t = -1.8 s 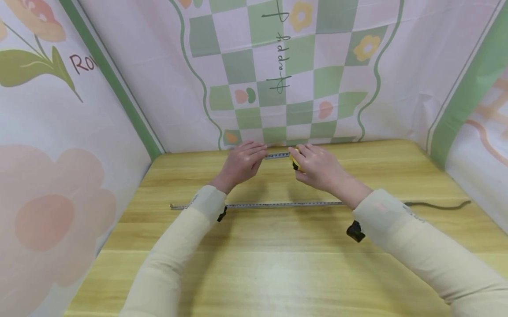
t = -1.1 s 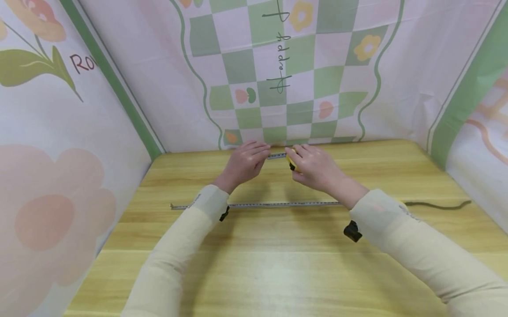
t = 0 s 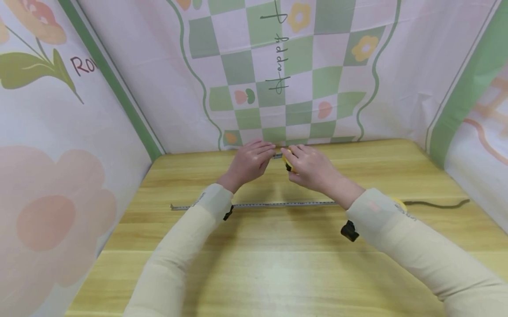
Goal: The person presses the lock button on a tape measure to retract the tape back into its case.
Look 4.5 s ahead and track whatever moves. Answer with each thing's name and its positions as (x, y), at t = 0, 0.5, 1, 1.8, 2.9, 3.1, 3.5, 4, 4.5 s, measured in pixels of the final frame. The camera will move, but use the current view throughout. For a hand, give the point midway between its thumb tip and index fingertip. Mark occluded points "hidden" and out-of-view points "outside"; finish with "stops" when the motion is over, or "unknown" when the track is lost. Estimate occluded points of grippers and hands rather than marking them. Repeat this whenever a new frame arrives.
left hand: (285, 153) (287, 153) (288, 154) (288, 155) (293, 162) (293, 164) (292, 164) (289, 163) (287, 163)

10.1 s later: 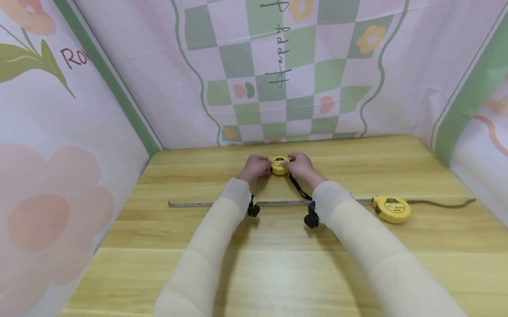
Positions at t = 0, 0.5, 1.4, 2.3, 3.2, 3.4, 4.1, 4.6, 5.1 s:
left hand: (280, 161) (277, 158) (255, 169) (206, 187) (182, 203) stops
right hand: (296, 159) (298, 156) (316, 163) (357, 177) (389, 197) (390, 200) (390, 207) stops

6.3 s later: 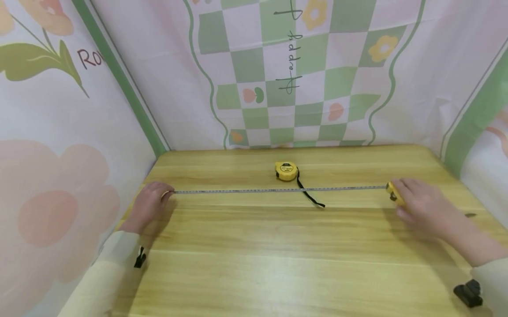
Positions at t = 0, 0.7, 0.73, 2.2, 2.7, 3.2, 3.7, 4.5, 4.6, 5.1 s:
yellow tape measure with gray strap: (395, 194) (404, 174) (404, 173) (411, 162) (412, 162) (412, 164) (412, 166) (412, 161) stops
left hand: (183, 192) (183, 173) (183, 172) (181, 162) stops
right hand: (405, 191) (412, 173) (413, 172) (414, 169) (415, 172) (419, 176) (417, 167) (417, 161) stops

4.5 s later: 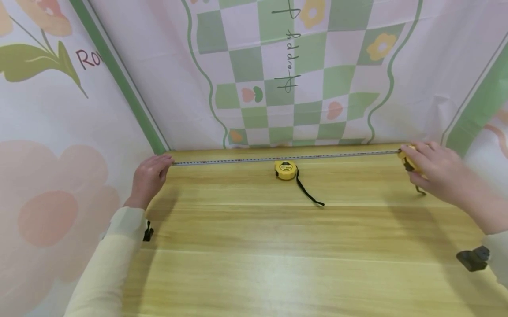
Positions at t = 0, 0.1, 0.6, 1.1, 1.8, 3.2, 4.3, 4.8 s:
left hand: (181, 162) (181, 162) (181, 161) (182, 161) (183, 160) (187, 159) (194, 158) (197, 158)

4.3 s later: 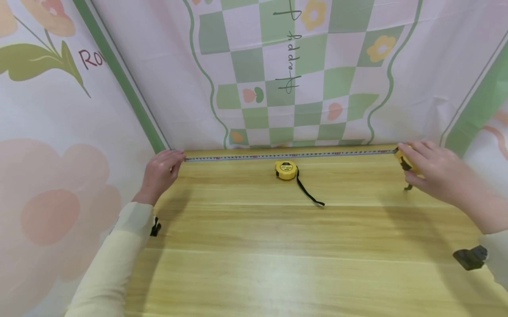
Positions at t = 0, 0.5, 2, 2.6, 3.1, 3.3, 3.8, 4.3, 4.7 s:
yellow tape measure with gray strap: (405, 159) (403, 158) (398, 163) (394, 164) (393, 162) (393, 163) (392, 164) (389, 165) (387, 165)
left hand: (195, 158) (198, 157) (202, 159) (205, 158) (207, 157) (207, 157) (211, 158) (214, 158) (217, 159)
right hand: (412, 160) (409, 159) (404, 164) (401, 163) (399, 163) (399, 163) (398, 164) (395, 165) (393, 164)

